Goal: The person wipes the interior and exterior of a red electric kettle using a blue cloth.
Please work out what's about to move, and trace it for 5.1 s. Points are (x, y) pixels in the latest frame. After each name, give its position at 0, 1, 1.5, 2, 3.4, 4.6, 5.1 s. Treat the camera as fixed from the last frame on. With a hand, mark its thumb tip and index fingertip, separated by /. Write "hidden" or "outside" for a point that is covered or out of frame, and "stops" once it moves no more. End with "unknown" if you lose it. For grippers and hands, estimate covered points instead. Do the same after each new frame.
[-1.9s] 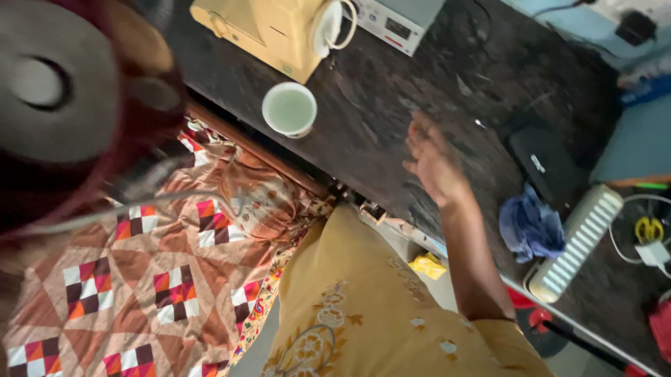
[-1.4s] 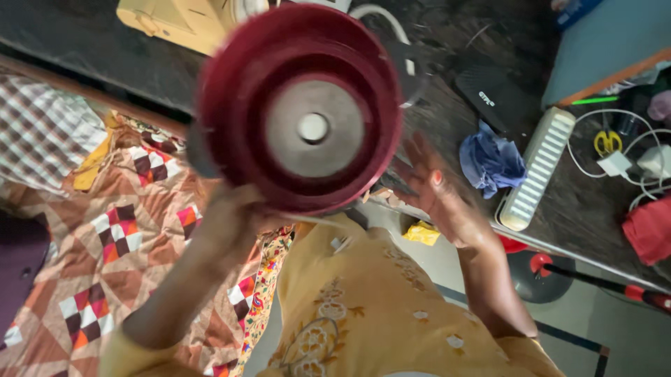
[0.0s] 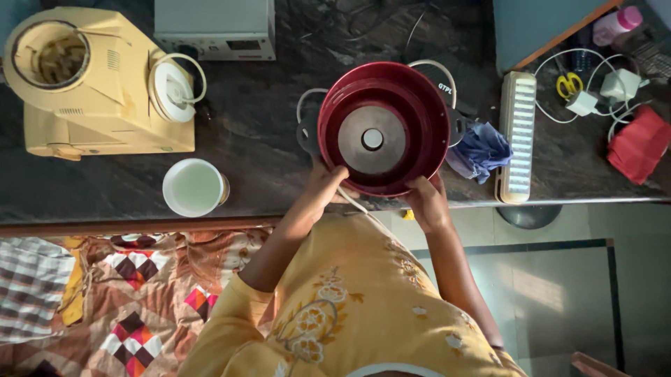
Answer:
red electric kettle pot: (384, 130) (371, 137) (367, 133) (373, 125) stops
blue cloth: (479, 151) (479, 151) (479, 151) (479, 151) (477, 135) (491, 207) (482, 213)
white power cord with plug: (432, 66) (403, 18) (380, 17) (365, 16) (409, 39) stops
left hand: (346, 169)/(328, 147) outside unknown
right hand: (412, 181)/(411, 157) (409, 180)/(412, 145) (404, 178)/(409, 146) (410, 177)/(422, 143) (438, 155)/(449, 145) (504, 195)/(505, 190) (519, 207)/(535, 195)

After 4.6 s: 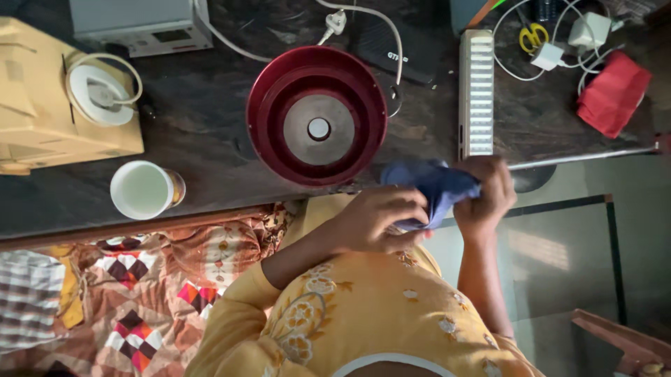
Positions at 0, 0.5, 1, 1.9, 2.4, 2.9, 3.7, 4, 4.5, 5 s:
blue cloth: (432, 188) (429, 194) (444, 178) (433, 158) (403, 155) (310, 181) (257, 170) (263, 167) (222, 142) (252, 152)
left hand: (428, 239)/(424, 223) (431, 206)/(420, 179) (436, 214)/(419, 154) (420, 216)/(424, 185) (305, 189)/(298, 183) (232, 185)/(207, 178) (239, 150)/(253, 139) (229, 147)/(241, 134) (241, 140)/(254, 122) (251, 135)/(258, 121)
right hand: (459, 170)/(461, 164) (476, 181)/(493, 166) (457, 193)/(445, 166) (439, 146)/(417, 116) (434, 125)/(393, 125) (309, 164)/(291, 163) (174, 161)/(163, 162) (182, 156)/(179, 159) (159, 141)/(125, 140) (161, 157)/(146, 140)

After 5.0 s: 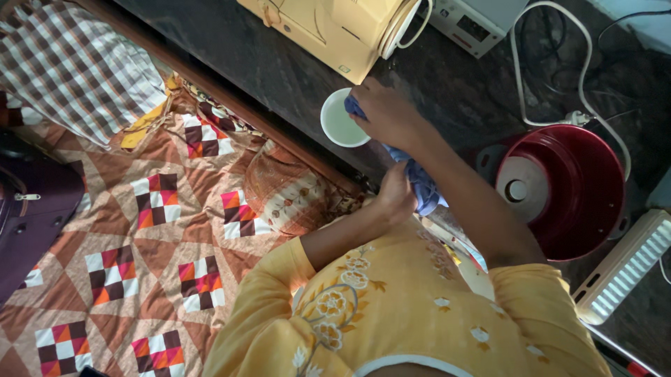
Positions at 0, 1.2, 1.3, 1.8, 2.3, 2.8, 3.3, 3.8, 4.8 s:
blue cloth: (415, 176) (423, 186) (424, 186) (430, 209) (459, 208) (508, 287) (513, 310) (507, 306) (467, 263)
left hand: (412, 157)/(429, 153) (411, 153)/(423, 147) (411, 153)/(423, 147) (410, 166)/(426, 158) (450, 242)/(459, 230) (503, 271)/(513, 249) (527, 302)/(532, 290) (529, 290)/(524, 277) (480, 257)/(483, 238)
right hand: (351, 119)/(353, 97) (341, 101)/(359, 109) (342, 98)/(360, 109) (353, 129)/(358, 87) (463, 219)/(486, 182) (540, 289)/(545, 271) (524, 300)/(527, 289) (516, 298)/(508, 284) (484, 268)/(479, 248)

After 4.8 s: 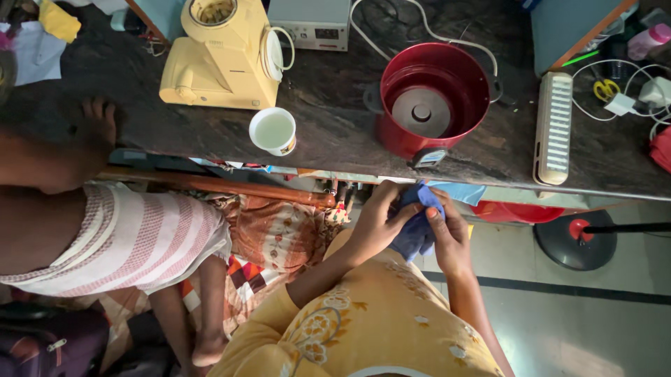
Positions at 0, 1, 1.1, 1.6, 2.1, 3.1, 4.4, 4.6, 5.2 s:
red electric kettle pot: (432, 101) (432, 101) (432, 101) (432, 101) (432, 101) (421, 116) (408, 120) (401, 119) (401, 118)
blue cloth: (415, 218) (459, 218) (468, 210) (483, 210) (467, 220) (474, 222) (414, 136) (439, 158) (428, 127)
left hand: (418, 207)/(412, 190) (418, 191)/(416, 156) (435, 227)/(442, 193) (397, 265)/(417, 263) (444, 209)/(454, 169) (454, 180)/(428, 167) (385, 90)/(375, 116) stops
right hand: (432, 213)/(422, 199) (510, 179)/(486, 174) (511, 186)/(498, 171) (516, 181)/(506, 176) (493, 193)/(483, 189) (503, 201)/(490, 192) (415, 150)/(403, 129) (453, 116)/(448, 88) (426, 129)/(415, 109)

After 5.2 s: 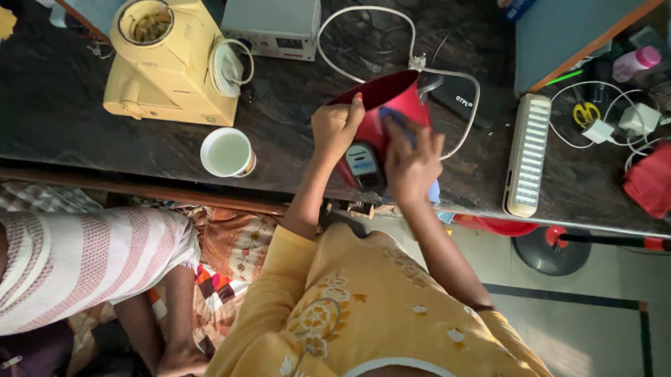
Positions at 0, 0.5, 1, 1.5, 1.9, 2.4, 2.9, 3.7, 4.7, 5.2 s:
blue cloth: (403, 136) (425, 177) (406, 150) (424, 179) (396, 165) (419, 182) (410, 186) (395, 181) (412, 174) (396, 156)
left hand: (360, 95)/(352, 122) (359, 94)/(353, 120) (354, 93)/(350, 119) (350, 92)/(346, 118) (347, 85)/(344, 113) (349, 87)/(348, 114) (351, 87)/(347, 110) (353, 93)/(347, 117) (363, 97)/(354, 123) (364, 96)/(357, 120)
right hand: (401, 139)/(389, 118) (375, 151)/(366, 131) (410, 137)/(402, 108) (441, 128)/(437, 109) (390, 175)/(381, 152) (441, 138)/(439, 119) (425, 159)/(422, 139) (414, 139)/(407, 116) (427, 116)/(425, 96) (399, 135)/(392, 114)

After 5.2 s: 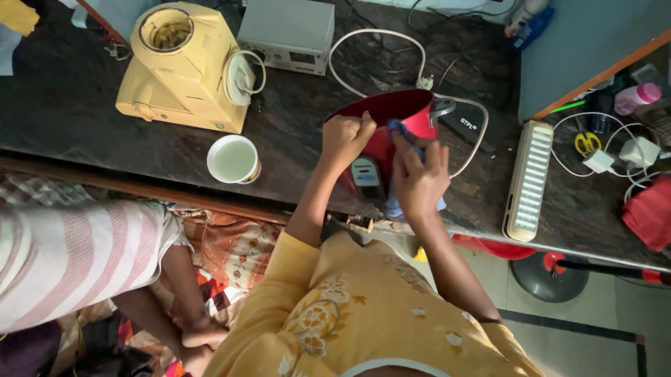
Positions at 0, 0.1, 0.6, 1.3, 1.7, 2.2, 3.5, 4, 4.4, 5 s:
red electric kettle pot: (383, 139) (380, 140) (388, 138) (386, 145) (383, 151) (379, 149) (379, 152) (379, 147) (375, 152) (376, 153)
blue cloth: (398, 173) (404, 186) (393, 165) (396, 176) (409, 204) (405, 204) (406, 201) (388, 175) (396, 198) (404, 205)
left hand: (370, 115)/(361, 137) (369, 114)/(362, 138) (371, 116)/(361, 139) (364, 116)/(355, 136) (365, 120)/(357, 140) (363, 120)/(356, 140) (361, 119)/(353, 142) (360, 122)/(352, 141) (362, 126)/(352, 149) (355, 124)/(348, 144)
right hand: (402, 152)/(396, 132) (417, 140)/(414, 122) (385, 167)/(379, 147) (392, 169)/(386, 152) (428, 147)/(430, 131) (420, 152)/(419, 133) (432, 142)/(431, 128) (383, 165)/(378, 150) (407, 158)/(406, 142) (420, 148)/(421, 133)

